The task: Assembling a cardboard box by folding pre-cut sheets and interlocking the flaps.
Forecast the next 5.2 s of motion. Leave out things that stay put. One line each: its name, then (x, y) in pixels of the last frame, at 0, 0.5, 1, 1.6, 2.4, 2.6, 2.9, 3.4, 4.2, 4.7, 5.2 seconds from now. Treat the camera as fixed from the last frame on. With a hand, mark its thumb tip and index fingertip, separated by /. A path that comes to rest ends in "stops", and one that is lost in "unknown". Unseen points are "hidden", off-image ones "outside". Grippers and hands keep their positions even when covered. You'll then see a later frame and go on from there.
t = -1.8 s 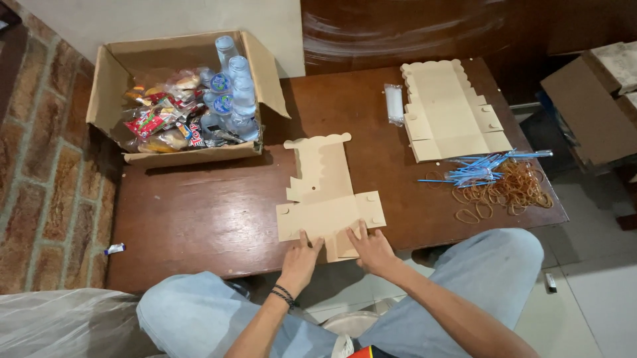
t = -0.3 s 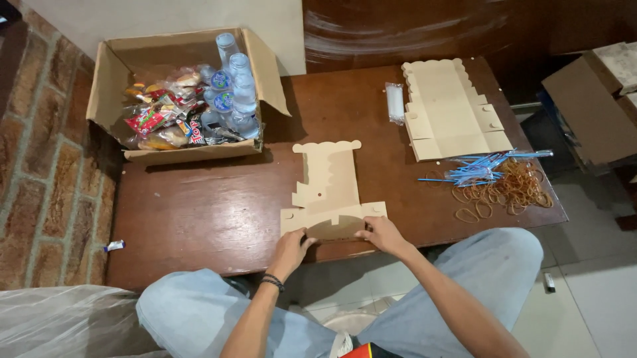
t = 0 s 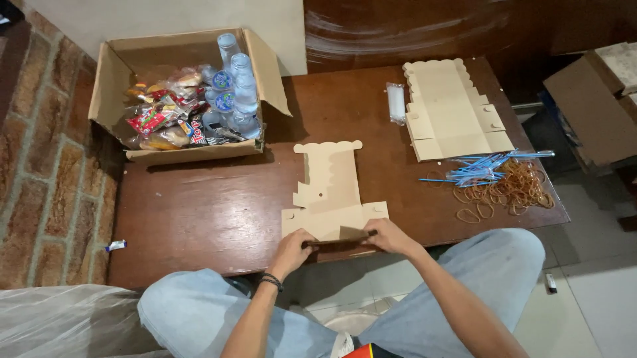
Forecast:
left hand: (312, 248)/(316, 243) (312, 263)/(325, 247) (316, 240)/(318, 238) (312, 255)/(319, 247) (313, 240)/(311, 233) (309, 253)/(323, 247) (308, 258)/(326, 248) (318, 235)/(312, 228) (322, 244)/(322, 244) (318, 234)/(312, 230) (312, 228)/(306, 219)
right hand: (367, 243)/(365, 239) (366, 255)/(358, 246) (358, 234)/(362, 234) (372, 247)/(363, 243) (362, 237)/(360, 234) (367, 245)/(356, 242) (370, 250)/(353, 246) (358, 236)/(359, 229) (361, 240)/(359, 238) (355, 233)/(361, 221) (357, 229)/(359, 207)

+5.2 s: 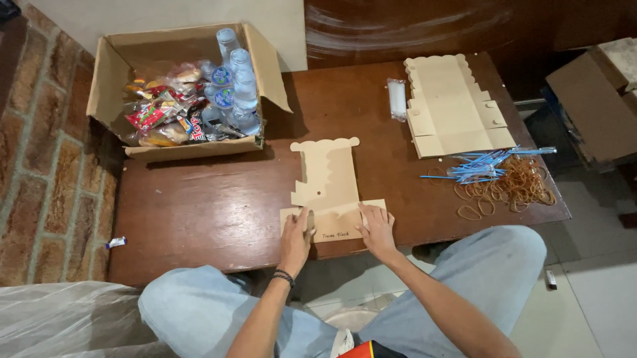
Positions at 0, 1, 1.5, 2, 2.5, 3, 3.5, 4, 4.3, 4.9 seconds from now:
left hand: (312, 225)/(306, 216) (305, 235)/(311, 217) (307, 236)/(311, 218) (307, 235)/(311, 217) (305, 237)/(311, 218) (314, 234)/(310, 218) stops
right hand: (357, 226)/(359, 205) (320, 255)/(310, 241) (346, 258)/(338, 242) (367, 259)/(357, 241) (354, 252)/(357, 221) (349, 230)/(353, 204) (321, 228)/(317, 210) (336, 194)/(350, 172) (325, 195)/(334, 175) (301, 202)/(295, 186)

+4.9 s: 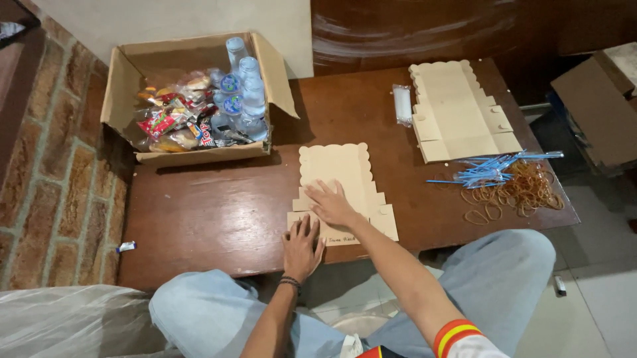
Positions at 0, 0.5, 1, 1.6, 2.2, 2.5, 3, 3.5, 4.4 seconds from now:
pre-cut cardboard box sheet with scalloped lid: (338, 199) (338, 199) (338, 197) (342, 210) (341, 223) (341, 227) (341, 226) (340, 237) (339, 243)
left hand: (323, 239)/(319, 222) (324, 236)/(318, 221) (322, 237)/(318, 221) (323, 235)/(318, 221) (321, 241)/(315, 222) (320, 243)/(319, 235) (320, 244)/(313, 224) (320, 246)/(317, 225) (313, 244)/(315, 232)
right hand: (309, 207)/(302, 191) (360, 180)/(373, 159) (366, 172)/(368, 165) (384, 192)/(372, 185) (373, 218)/(377, 211) (372, 215)/(375, 217) (378, 215)/(374, 219) (351, 216)/(353, 214) (314, 235)/(320, 214)

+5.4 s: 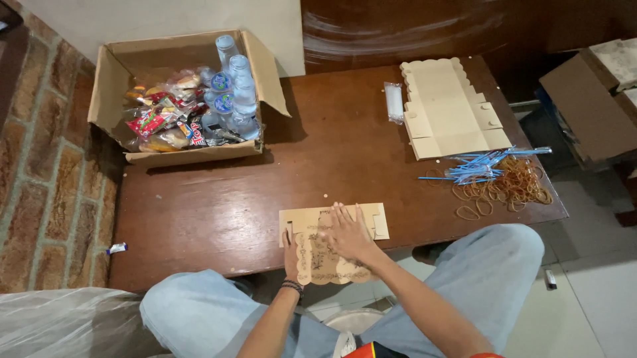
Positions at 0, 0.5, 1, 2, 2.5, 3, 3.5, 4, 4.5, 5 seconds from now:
pre-cut cardboard box sheet with scalloped lid: (333, 241) (335, 240) (335, 240) (331, 226) (332, 218) (331, 218) (332, 218) (333, 217) stops
left hand: (313, 248)/(313, 225) (315, 245)/(314, 225) (314, 241)/(315, 225) (325, 242)/(313, 228) (322, 241)/(312, 227) (322, 242)/(313, 225) (322, 240)/(311, 226) (318, 240)/(301, 220) (324, 235)/(309, 225) (319, 241)/(310, 223)
right hand: (321, 235)/(330, 210) (347, 232)/(358, 206) (352, 236)/(360, 209) (355, 217)/(348, 213) (349, 196)/(347, 197) (346, 207)/(340, 201) (343, 232)/(337, 204) (342, 231)/(337, 205) (322, 229)/(332, 201) (302, 213)/(308, 194)

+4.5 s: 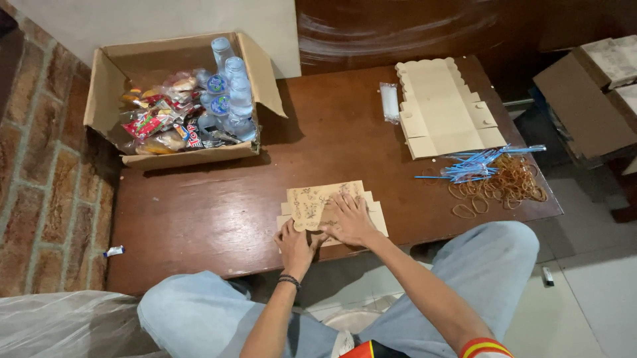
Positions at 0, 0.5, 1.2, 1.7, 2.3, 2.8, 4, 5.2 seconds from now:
left hand: (322, 235)/(307, 225) (317, 241)/(308, 223) (319, 239)/(308, 217) (324, 236)/(304, 214) (323, 234)/(305, 217) (304, 235)/(307, 221) (319, 244)/(308, 223) (310, 234)/(305, 229)
right hand: (320, 229)/(330, 201) (300, 214)/(305, 194) (304, 209)/(310, 191) (325, 204)/(336, 182) (356, 201)/(355, 182) (354, 249)/(358, 238) (352, 240)/(354, 228) (354, 234)/(351, 230)

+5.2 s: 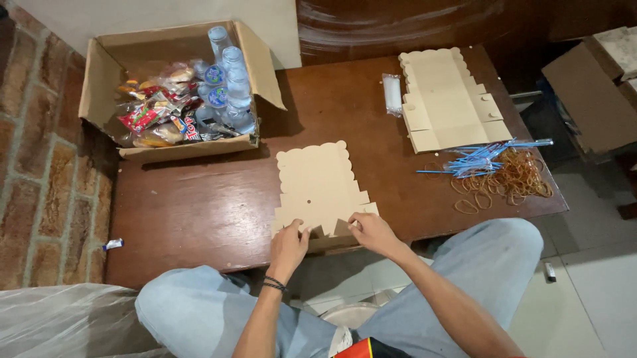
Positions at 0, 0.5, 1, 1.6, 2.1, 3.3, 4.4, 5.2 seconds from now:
left hand: (307, 229)/(302, 224) (316, 233)/(312, 225) (316, 234)/(308, 225) (320, 224)/(307, 205) (332, 237)/(340, 228) (341, 237)/(339, 228) (345, 235)/(345, 226) (346, 234)/(345, 225)
right hand: (352, 229)/(349, 225) (359, 222)/(352, 212) (358, 223)/(353, 203) (355, 227)/(352, 200) (351, 216)/(356, 203) (351, 227)/(359, 233) (348, 226)/(349, 234) (347, 225)/(348, 232)

